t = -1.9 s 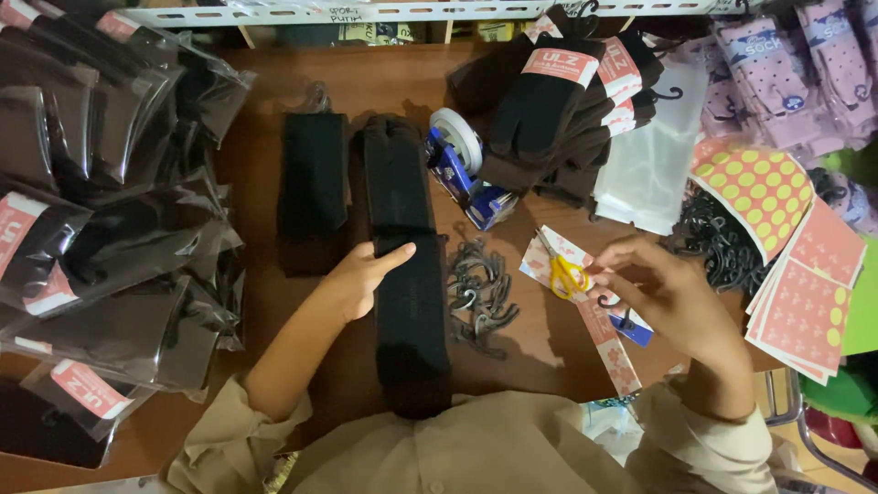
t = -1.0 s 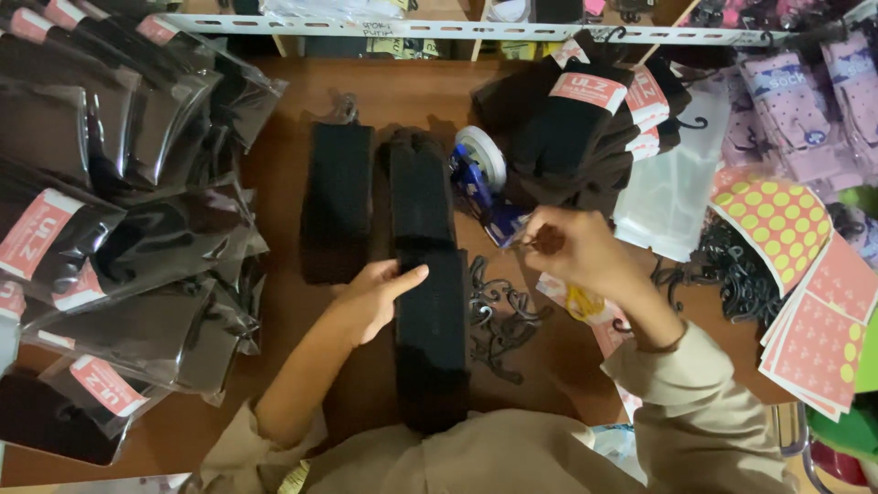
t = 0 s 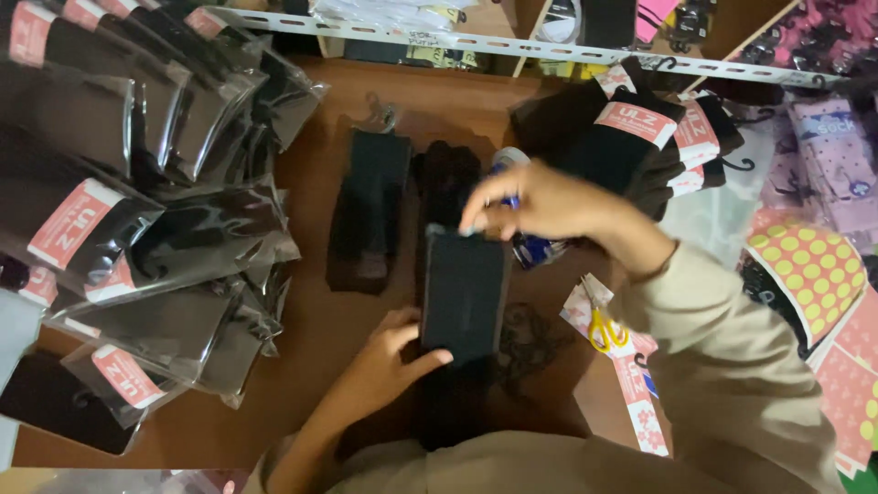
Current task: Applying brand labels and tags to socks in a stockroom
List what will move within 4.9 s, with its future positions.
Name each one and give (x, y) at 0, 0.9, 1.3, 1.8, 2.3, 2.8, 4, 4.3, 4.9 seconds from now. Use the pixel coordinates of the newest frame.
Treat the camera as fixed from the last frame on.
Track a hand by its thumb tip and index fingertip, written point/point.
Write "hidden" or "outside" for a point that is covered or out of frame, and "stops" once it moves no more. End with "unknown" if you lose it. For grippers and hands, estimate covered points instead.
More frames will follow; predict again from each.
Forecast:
black and brown sock pair: (462, 309) (378, 217) stops
black and brown sock pair: hidden (453, 288) (463, 307) (512, 349) (508, 339) (465, 271) (449, 360) (452, 361) (468, 328)
small plastic sock hook: (460, 231) (395, 121) stops
small plastic sock hook: hidden hidden hidden hidden hidden hidden (465, 254) (406, 272) (468, 247)
left hand: (442, 349)/(434, 332) (386, 278)/(355, 268) (463, 228)/(444, 188) (361, 273)/(346, 272) (348, 292)/(323, 295) (423, 227)/(487, 267) (442, 308)/(428, 295) (437, 308)/(403, 297) (449, 362)/(451, 348)
right hand: (475, 222)/(462, 229) (472, 179)/(480, 168) (504, 216)/(497, 161) (551, 266)/(558, 241) (551, 237)/(558, 215) (466, 161)/(491, 159) (483, 274)/(481, 267) (435, 273)/(426, 278) (494, 234)/(479, 249)

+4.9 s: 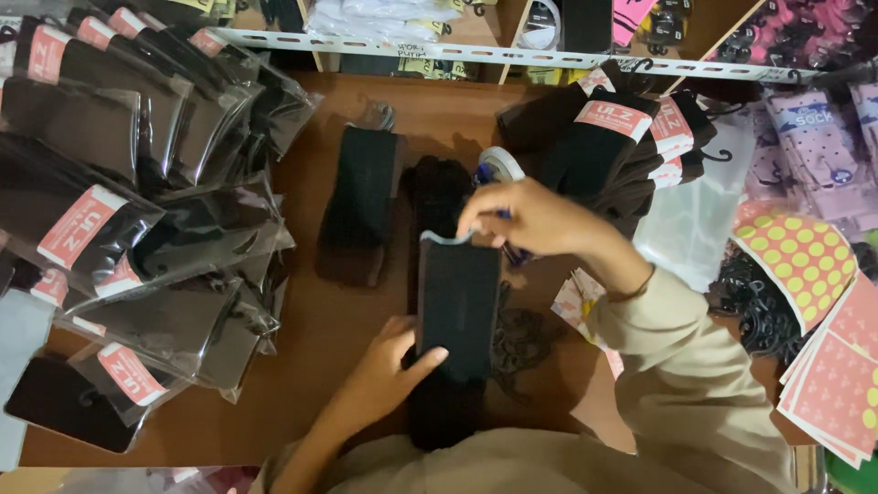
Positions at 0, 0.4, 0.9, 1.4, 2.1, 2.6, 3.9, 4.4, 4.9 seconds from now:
black and brown sock pair: (457, 318) (357, 199) (357, 189) stops
black and brown sock pair: hidden (440, 302) (445, 299) (438, 272) (438, 272) (438, 278) (452, 323) (450, 276) (448, 285)
small plastic sock hook: (453, 237) (375, 115) (385, 103) (385, 103) (385, 103) (385, 103) (385, 103) hidden hidden
left hand: (437, 349)/(440, 337) (323, 235)/(315, 247) (333, 223)/(312, 227) (310, 243)/(286, 229) (227, 235)/(182, 209) (441, 337)/(455, 305) (450, 289)/(433, 282) (448, 430)/(424, 413) (408, 230)/(476, 275)
right hand: (474, 221)/(460, 235) (378, 99)/(365, 114) (468, 179)/(456, 167) (564, 2)/outside (557, 16)/outside (534, 31)/(541, 14) (447, 270)/(451, 243) (434, 111)/(468, 122) (443, 187)/(465, 180)

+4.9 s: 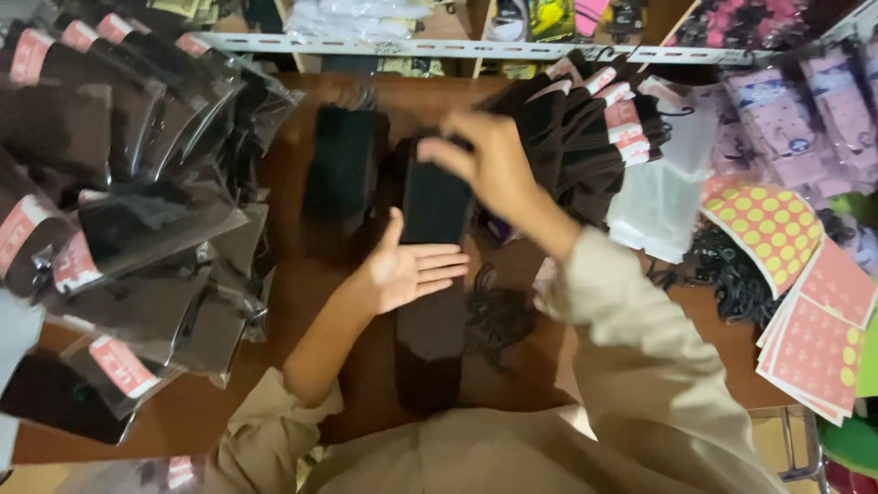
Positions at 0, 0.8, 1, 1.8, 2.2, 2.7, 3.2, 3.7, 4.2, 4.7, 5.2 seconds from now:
black and brown sock pair: (434, 268) (434, 345) (435, 345) (439, 345) (437, 341) (439, 341) (439, 311) (337, 176) stops
black and brown sock pair: hidden hidden hidden hidden hidden hidden hidden (422, 266) (427, 270) (432, 326) (433, 336)
small plastic sock hook: hidden hidden hidden (518, 265) (508, 258) (392, 231) (428, 245) (356, 89) (362, 94) hidden hidden
left hand: (391, 210)/(459, 254) (450, 276)/(445, 280) (457, 273)/(430, 273) (423, 287)/(421, 282) (422, 286)/(420, 279) (422, 296)/(392, 290) (427, 321)/(408, 293) (301, 202)/(281, 203) (400, 230)/(425, 230) (423, 262)/(435, 273) (438, 281)/(432, 281)
right hand: (419, 161)/(440, 155) (498, 300)/(502, 286) (490, 309)/(494, 287) (527, 263)/(523, 254) (523, 268)/(516, 268) (407, 241)/(403, 235) (439, 225)/(432, 238) (354, 85)/(349, 73) (422, 173)/(434, 162) (461, 371)/(440, 374) (482, 251)/(462, 243)

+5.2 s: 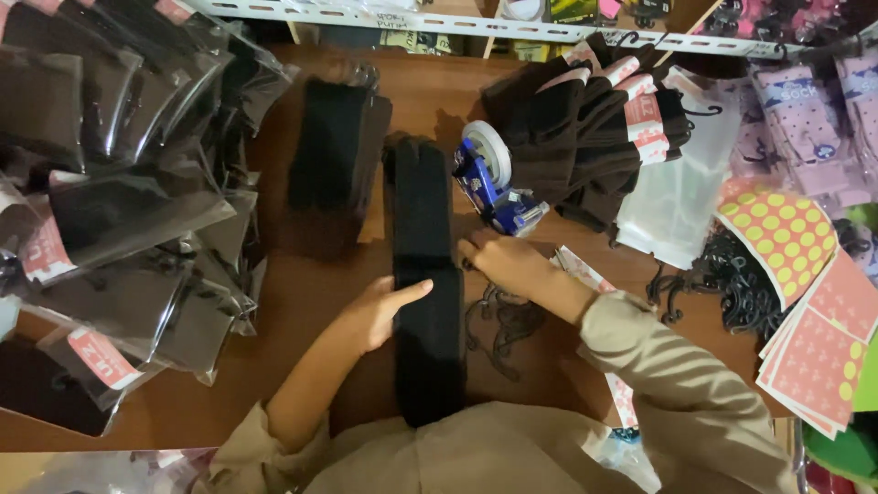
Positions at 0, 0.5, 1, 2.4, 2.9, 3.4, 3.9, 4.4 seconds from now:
black and brown sock pair: (429, 343) (433, 345) (432, 335) (326, 170) (326, 170) (326, 170) (326, 170) hidden
black and brown sock pair: hidden hidden hidden (428, 312) (429, 329) (434, 335) (434, 327) (322, 169)
small plastic sock hook: (466, 258) (389, 243) (425, 259) (360, 73) hidden hidden hidden hidden
small plastic sock hook: hidden hidden hidden hidden (493, 273) (383, 230) (424, 253) (347, 75)
left hand: (436, 286)/(430, 284) (414, 305)/(384, 297) (420, 321)/(392, 293) (399, 221)/(431, 249) (439, 268)/(430, 269) (418, 283)/(390, 280) (423, 321)/(393, 289) (291, 202)/(264, 210)
right hand: (484, 253)/(464, 243) (404, 258)/(405, 244) (444, 246)/(433, 257) (449, 337)/(438, 335) (524, 290)/(499, 273) (397, 238)/(396, 221) (436, 245)/(429, 252) (340, 61)/(328, 65)

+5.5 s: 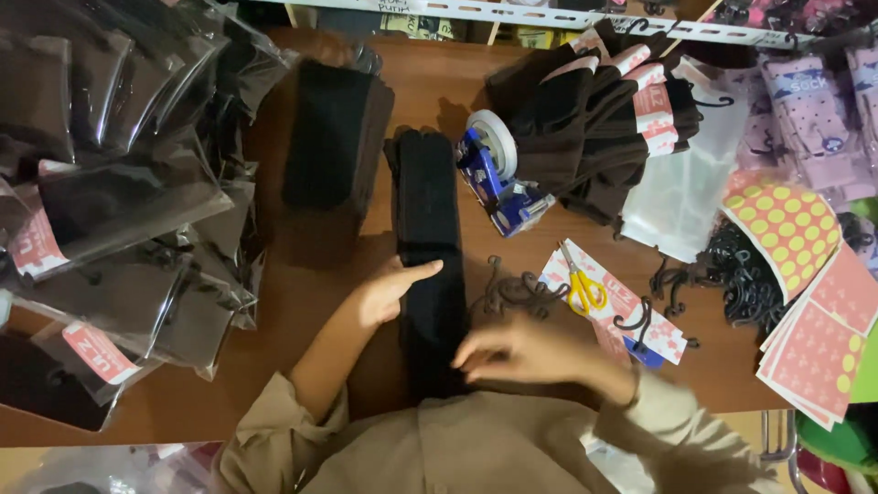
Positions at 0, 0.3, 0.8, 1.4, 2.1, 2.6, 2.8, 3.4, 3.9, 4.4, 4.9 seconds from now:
black and brown sock pair: (434, 327) (434, 326) (437, 327) (439, 301) (332, 162) (332, 162) (332, 162) (332, 162) (332, 162) (332, 162) hidden
black and brown sock pair: hidden hidden hidden hidden (420, 249) (432, 246) (437, 311) (442, 331) (442, 336) (449, 310) (324, 159)
small plastic sock hook: hidden (475, 295) (394, 221) (426, 224) (363, 58) (363, 58) hidden hidden hidden hidden hidden
small plastic sock hook: hidden hidden hidden hidden hidden hidden hidden (534, 280) (391, 260) (437, 239) (339, 32)
left hand: (464, 260)/(435, 258) (445, 266)/(440, 262) (420, 281)/(395, 277) (430, 335)/(423, 322) (343, 209)/(318, 207) (392, 208)/(453, 239) (411, 210)/(424, 246) (448, 273)/(440, 278) (433, 293)/(405, 289) (436, 351)/(432, 335) (284, 198)/(256, 209)
right hand: (466, 362)/(456, 359) (488, 311)/(483, 307) (409, 236)/(403, 225) (449, 205)/(428, 214) (432, 131)/(437, 128) (456, 171)/(466, 162) (464, 346)/(467, 351) (537, 292)/(533, 283) (425, 256)/(416, 261) (463, 220)/(451, 236) (358, 42)/(342, 31)

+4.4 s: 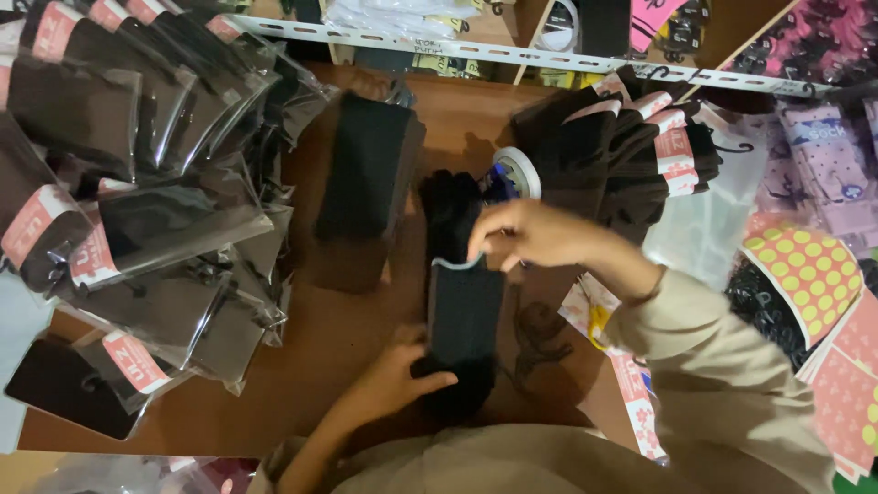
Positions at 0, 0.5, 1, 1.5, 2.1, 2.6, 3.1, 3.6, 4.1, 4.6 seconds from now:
black and brown sock pair: (464, 332) (354, 183) (353, 185) (353, 185) (353, 185) (353, 185) (353, 185) (353, 185) (353, 185) hidden
black and brown sock pair: hidden (449, 284) (451, 274) (473, 331) (469, 279) (464, 311) (456, 328) (458, 349) (459, 353) (352, 191)
small plastic sock hook: (460, 263) (381, 76) (391, 74) hidden hidden hidden hidden hidden hidden hidden
small plastic sock hook: hidden hidden hidden hidden hidden hidden (528, 301) (433, 256) (461, 284) (382, 86)
left hand: (450, 372)/(445, 357) (315, 219)/(289, 228) (404, 237)/(374, 191) (483, 313)/(471, 286) (453, 440)/(444, 460) (434, 200)/(460, 240) (470, 276)/(460, 270) (463, 309)/(437, 304) (460, 341)/(421, 308) (310, 231)/(305, 243)
right hand: (482, 246)/(470, 261) (393, 80)/(379, 70) (476, 166)/(474, 164) (478, 308)/(481, 276) (447, 138)/(469, 142) (477, 309)/(473, 287) (537, 321)/(536, 312) (446, 267)/(437, 259) (479, 275)/(466, 280) (383, 71)/(374, 79)

